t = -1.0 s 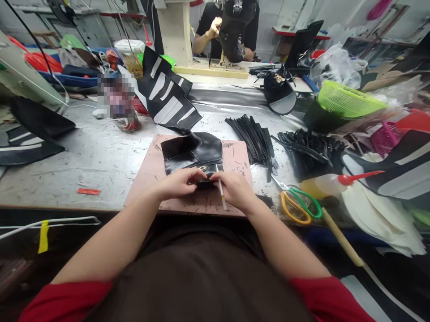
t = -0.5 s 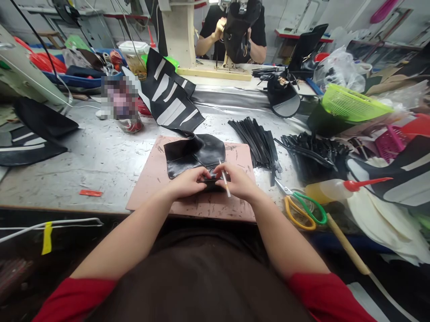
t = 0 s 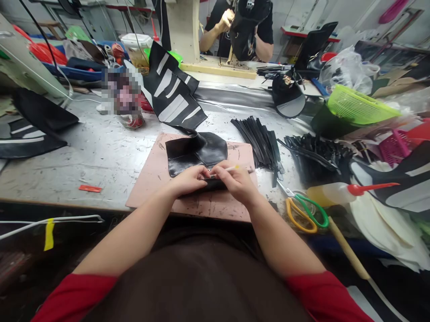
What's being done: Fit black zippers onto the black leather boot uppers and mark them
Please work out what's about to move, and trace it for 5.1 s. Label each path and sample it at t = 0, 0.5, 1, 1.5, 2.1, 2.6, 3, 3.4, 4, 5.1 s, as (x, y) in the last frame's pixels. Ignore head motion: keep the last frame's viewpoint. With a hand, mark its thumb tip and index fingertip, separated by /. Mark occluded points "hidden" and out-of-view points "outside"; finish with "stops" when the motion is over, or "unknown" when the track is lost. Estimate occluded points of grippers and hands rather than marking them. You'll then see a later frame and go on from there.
black leather boot upper with gold buckle: (199, 157) (197, 157) (197, 158) (200, 167) (201, 168) (201, 166) (198, 161) (198, 161) (199, 162) (201, 168)
white marking pen: (228, 169) (224, 168) (224, 170) (231, 187) (229, 191) (237, 188) (236, 175) (232, 177) (232, 177) (235, 199)
left hand: (205, 185)/(208, 180) (206, 185)/(209, 182) (206, 186)/(208, 183) (207, 198)/(210, 197) (207, 202)/(211, 202) (207, 195)/(210, 188) (205, 190)/(207, 181) (205, 190)/(208, 181) (206, 191)/(208, 182) (211, 207)/(209, 212)
right hand: (216, 169)/(213, 177) (212, 172)/(213, 178) (214, 171)/(215, 178) (218, 188)/(220, 195) (217, 192)/(218, 198) (227, 186)/(226, 191) (224, 176)/(223, 182) (220, 178)/(220, 184) (221, 177)/(221, 183) (225, 198)/(225, 204)

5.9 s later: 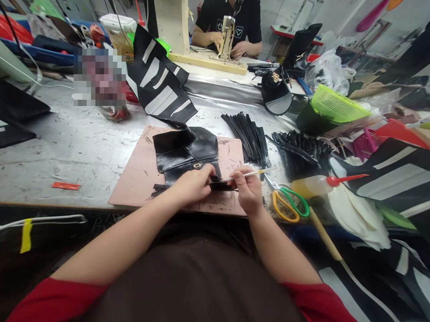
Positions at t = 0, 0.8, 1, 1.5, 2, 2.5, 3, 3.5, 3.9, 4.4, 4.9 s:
white marking pen: (247, 174) (238, 156) (233, 159) (234, 161) (240, 171) (237, 185) (236, 185) (255, 177) (247, 175) (239, 175) (242, 173)
left hand: (208, 186)/(214, 178) (206, 183)/(212, 178) (206, 182)/(212, 178) (205, 183)/(211, 179) (205, 189)/(212, 186) (214, 196)/(210, 201) (213, 197)/(210, 201) (215, 190)/(221, 183) (214, 186)/(218, 180) stops
right hand: (237, 171)/(233, 177) (224, 158)/(224, 166) (220, 162)/(221, 169) (221, 164)/(221, 170) (227, 172)/(226, 178) (227, 186)/(226, 193) (225, 186)/(225, 194) (242, 174)/(239, 180) (233, 176)/(231, 182) (231, 174)/(228, 178) (231, 172)/(229, 178)

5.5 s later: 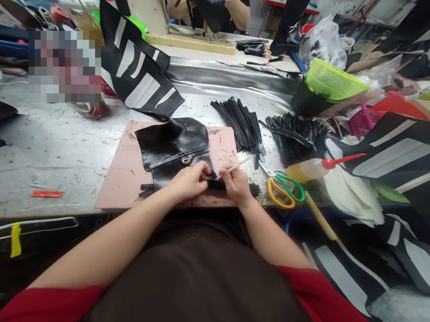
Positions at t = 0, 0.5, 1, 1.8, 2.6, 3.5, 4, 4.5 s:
black leather boot upper with gold buckle: (178, 155) (180, 156) (180, 157) (180, 157) (172, 156) (175, 154) (179, 102) (205, 96)
white marking pen: (233, 168) (236, 177) (229, 189) (254, 186) (251, 169) stops
black zipper: (179, 190) (179, 190) (179, 190) (179, 190) hidden hidden (199, 173) (187, 178)
left hand: (204, 183)/(208, 175) (204, 194)/(210, 192) (209, 198)/(208, 199) (191, 207)/(196, 195) (159, 187)/(164, 188) (167, 209)/(172, 192) (173, 210)/(177, 194) (163, 198)/(165, 192)
right hand: (221, 169)/(220, 175) (223, 179)/(223, 185) (216, 190)/(216, 196) (242, 182)/(235, 186) (176, 223)/(171, 208) (182, 183)/(189, 180) (233, 122)/(243, 106) (212, 48)/(203, 47)

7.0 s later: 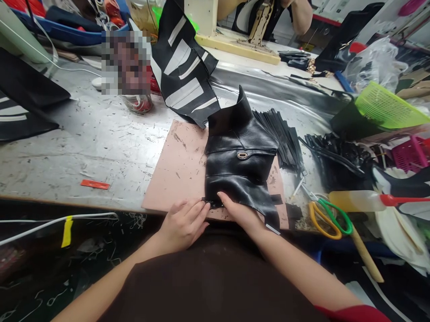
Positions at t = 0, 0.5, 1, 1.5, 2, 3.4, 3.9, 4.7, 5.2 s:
black leather boot upper with gold buckle: hidden hidden (239, 160) (237, 157) (236, 156) (236, 155) (234, 154) (234, 151) (233, 150)
left hand: (207, 219)/(210, 207) (207, 219)/(211, 206) (209, 217)/(210, 210) (214, 218)/(216, 201) (219, 218)/(220, 200) (236, 214)/(238, 209) (238, 213)/(243, 206) (249, 219)/(251, 206) (260, 223)/(265, 198)

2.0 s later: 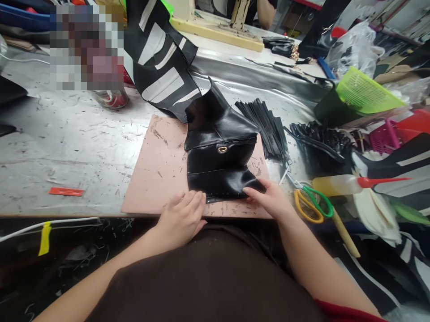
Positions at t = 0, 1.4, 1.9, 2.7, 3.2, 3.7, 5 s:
black leather boot upper with gold buckle: (219, 152) (220, 151) (218, 150) (217, 147) (215, 146) stops
black zipper: (225, 198) (221, 195) (220, 194) (220, 193) (222, 191) (227, 191) (226, 188)
scissors with green and yellow handles: (305, 196) (305, 196) (305, 196) (305, 196) (305, 196) (305, 196) (268, 226)
left hand: (204, 216)/(205, 198) (221, 211)/(224, 205) (224, 209)/(229, 202) (235, 215)/(237, 201) (246, 217)/(250, 192) (249, 218)/(248, 194) (244, 216)/(246, 193)
right hand: (242, 189)/(245, 186) (243, 185)/(243, 182) (241, 183)/(242, 181) (246, 179)/(250, 183) (257, 186)/(258, 183) (283, 198)/(274, 193) (261, 215)/(254, 218)

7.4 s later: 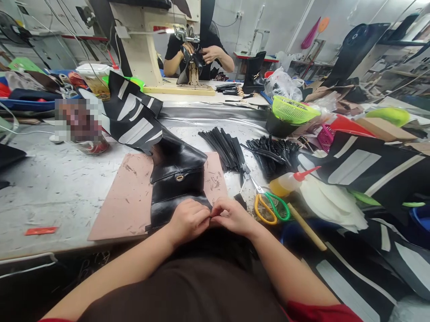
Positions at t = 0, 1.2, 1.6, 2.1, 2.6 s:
black leather boot upper with gold buckle: (177, 179) (176, 181) (174, 182) (170, 184) (177, 193)
left hand: (209, 215)/(210, 218) (209, 221)/(209, 225) (205, 223)/(205, 227) (198, 240)/(196, 221) (172, 187)/(173, 189)
right hand: (213, 218)/(213, 218) (213, 226)/(212, 223) (228, 237)/(228, 235) (230, 168)/(233, 169) (199, 163)/(205, 164)

